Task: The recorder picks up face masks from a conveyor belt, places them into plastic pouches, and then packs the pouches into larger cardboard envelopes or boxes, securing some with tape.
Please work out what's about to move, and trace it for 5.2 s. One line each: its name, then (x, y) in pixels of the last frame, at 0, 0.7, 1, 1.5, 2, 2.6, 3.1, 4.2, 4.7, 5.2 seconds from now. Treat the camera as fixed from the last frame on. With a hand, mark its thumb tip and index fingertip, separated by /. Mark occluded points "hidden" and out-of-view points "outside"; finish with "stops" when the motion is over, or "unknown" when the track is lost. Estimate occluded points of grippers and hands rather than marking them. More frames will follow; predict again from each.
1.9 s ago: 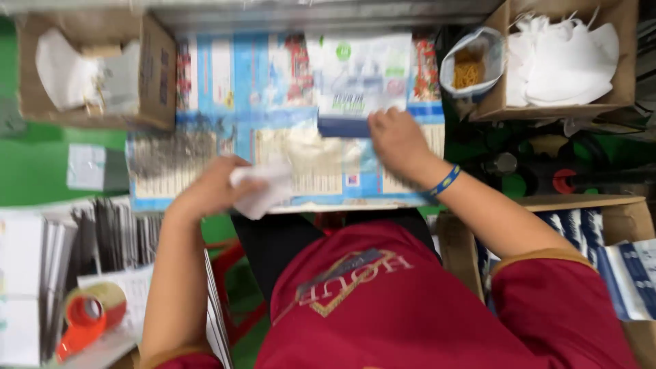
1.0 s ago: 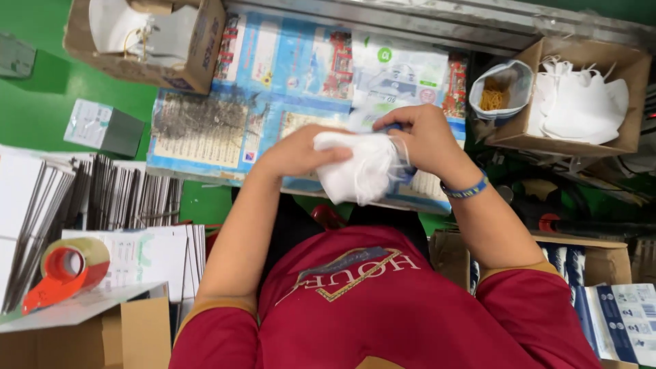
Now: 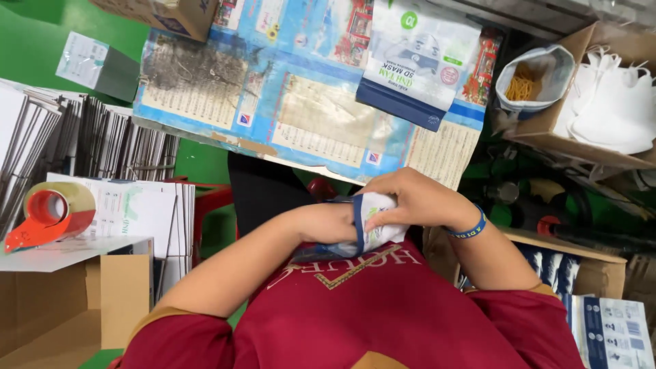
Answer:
stack of white face masks: hidden hidden hidden hidden outside outside (334, 146) (379, 165) (374, 164) (334, 145)
white and navy mask pouch: (377, 221) (371, 184) (379, 179) (345, 116) (270, 55) stops
white and navy mask pouch: (415, 64) (415, 64) (415, 64) (415, 64) (415, 64) (415, 64) (415, 64) (402, 63) (396, 90) (379, 105)
left hand: (368, 232)/(376, 226) (359, 175)/(353, 167) (353, 174)/(346, 167) (308, 90)/(303, 81) outside outside (316, 140)/(323, 107) (374, 158)/(382, 120) (368, 160)/(373, 147) (334, 129)/(340, 114)
right hand: (372, 224)/(365, 190) (378, 170)/(377, 167) (404, 165)/(407, 166) (375, 86)/(378, 80) outside outside (334, 146)/(337, 111) (398, 110)/(401, 102) (400, 91)/(390, 83) (364, 127)/(367, 100)

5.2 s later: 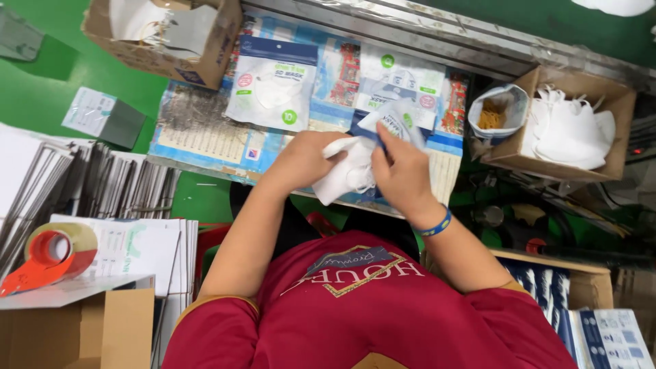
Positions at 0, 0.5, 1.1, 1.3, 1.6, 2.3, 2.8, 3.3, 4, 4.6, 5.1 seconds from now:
stack of white face masks: outside outside outside outside outside outside outside (407, 75) (350, 142) (355, 177) (359, 184)
white and navy mask pouch: (395, 128) (380, 155) (369, 225) (357, 222) (360, 224) (249, 80) stops
white and navy mask pouch: (402, 82) (402, 82) (402, 82) (402, 82) (402, 82) (402, 82) (402, 82) (402, 82) (402, 82) (381, 101) (369, 107)
left hand: (346, 154)/(351, 139) (347, 173)/(358, 161) (343, 228)/(343, 209) (342, 212)/(336, 189) (337, 209)/(329, 205) outside outside (368, 111)/(365, 33) (335, 160)/(333, 122) (342, 167)/(354, 140) (360, 175)/(368, 132)
right hand: (376, 150)/(377, 126) (353, 187)/(354, 156) (369, 223)/(368, 217) (364, 207)/(362, 202) (372, 200)/(372, 198) outside outside (397, 120)/(390, 106) (344, 158)/(344, 144) (384, 147)/(383, 141) (365, 124)/(361, 112)

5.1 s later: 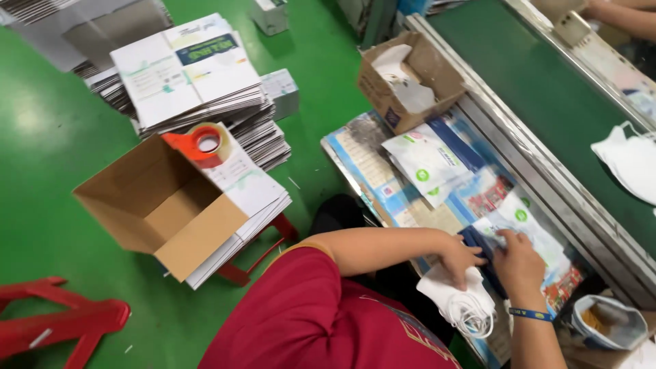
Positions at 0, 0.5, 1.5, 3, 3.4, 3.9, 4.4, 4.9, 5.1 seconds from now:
stack of white face masks: (458, 298) (476, 252) hidden hidden hidden hidden hidden hidden hidden
stack of white face masks: (629, 162) (629, 162) (629, 162) (629, 162) outside (465, 249) (453, 282) (483, 312) (484, 320)
white and navy mask pouch: (512, 238) (526, 240) (452, 290) (472, 145) stops
white and navy mask pouch: hidden hidden (502, 231) (502, 231) (502, 231) (502, 231) (502, 231) (523, 236) (527, 248)
left hand: (459, 292)/(486, 259) (475, 245)/(481, 236) (456, 282)/(461, 270) (620, 101)/(605, 76) outside/(649, 89) (449, 250)/(470, 223) (446, 279)/(456, 258) (478, 298)/(503, 265) (486, 309)/(491, 299)
right hand: (499, 249)/(501, 237) (519, 252)/(523, 241) (461, 286)/(464, 270) (641, 136)/outside (655, 129)/outside (464, 265)/(467, 251) (455, 295)/(453, 275) (521, 270)/(527, 270) (541, 264)/(545, 259)

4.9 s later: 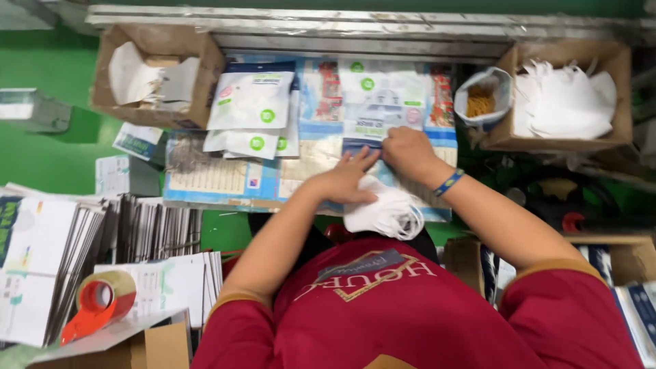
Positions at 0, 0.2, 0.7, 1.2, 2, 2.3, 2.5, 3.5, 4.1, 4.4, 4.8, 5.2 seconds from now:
stack of white face masks: (383, 210) (390, 214) (364, 174) (339, 186) hidden hidden hidden hidden hidden hidden hidden hidden
stack of white face masks: hidden hidden hidden hidden hidden hidden hidden outside (346, 142) (330, 191) (352, 238) (367, 206)
white and navy mask pouch: (381, 113) (389, 122) (393, 149) (383, 175) (385, 225) (371, 220) (338, 208) (274, 100) stops
left hand: (373, 203)/(375, 158) (383, 207)/(385, 191) (349, 170)/(357, 154) (346, 194)/(357, 179) (362, 220)/(355, 205) (338, 211)/(337, 203) (309, 174)/(316, 165) outside (326, 162)/(311, 112) (328, 186)/(322, 158) (324, 236)/(338, 221) (358, 201)/(367, 162)
right hand: (387, 154)/(391, 151) (395, 139)/(396, 133) (392, 148)/(381, 139) (348, 200)/(341, 174) (381, 218)/(378, 213) (370, 201)/(363, 197) (361, 176)/(357, 172) outside (349, 166)/(340, 144) (336, 187)/(335, 163) (378, 200)/(367, 183) (389, 154)/(388, 149)

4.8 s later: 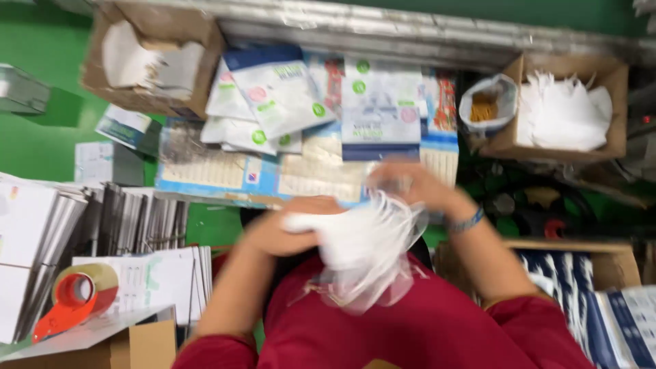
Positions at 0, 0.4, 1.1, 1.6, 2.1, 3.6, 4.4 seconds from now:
stack of white face masks: (364, 244) (373, 207) (365, 182) (353, 169) hidden hidden hidden
white and navy mask pouch: (380, 118) (380, 108) (389, 151) (405, 147) (377, 255) (364, 216) (290, 88)
left hand: (329, 240)/(345, 224) (362, 200)/(371, 159) (354, 183)/(364, 171) (360, 176)/(370, 165) (373, 258)/(382, 248) (315, 213)/(306, 211) (281, 100)/(251, 70)
right hand: (383, 201)/(372, 182) (395, 152)/(394, 145) (398, 148)/(383, 143) (369, 183)/(367, 150) (375, 253)/(365, 227) (393, 179)/(391, 177) (295, 81)/(301, 94)

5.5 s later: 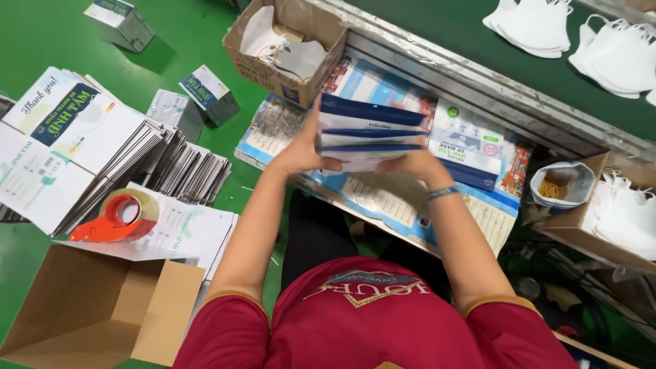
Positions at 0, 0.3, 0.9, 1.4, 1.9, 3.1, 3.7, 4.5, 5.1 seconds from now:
stack of white face masks: (530, 26) (530, 26) (530, 26) (530, 26) (530, 26) (530, 26) outside (391, 188) (444, 206)
white and navy mask pouch: (371, 111) (366, 126) (293, 175) (72, 282) hidden hidden hidden hidden hidden
white and navy mask pouch: (371, 122) (366, 136) (294, 178) (75, 279) hidden hidden hidden hidden hidden
white and navy mask pouch: (371, 133) (366, 146) (299, 177) (75, 279) hidden hidden hidden hidden hidden
white and navy mask pouch: (371, 146) (366, 156) (296, 183) (69, 284) hidden hidden hidden hidden hidden
white and navy mask pouch: (371, 158) (365, 166) (302, 181) (63, 288) (119, 252) hidden hidden (145, 311) (145, 311)
left hand: (342, 172)/(322, 92) (346, 184)/(320, 113) (293, 214)/(289, 178) (49, 293)/(61, 267) (122, 255)/(92, 241) (440, 118)/(446, 89) outside (380, 188)/(384, 159) (416, 224)/(445, 195)
right hand: (379, 165)/(388, 120) (369, 185)/(372, 156) (327, 245)/(321, 181) (319, 275)/(295, 246) (349, 264)/(331, 239) (573, 21)/(606, 8) (582, 24)/(596, 16) (394, 196)/(393, 170) (426, 203)/(436, 174)

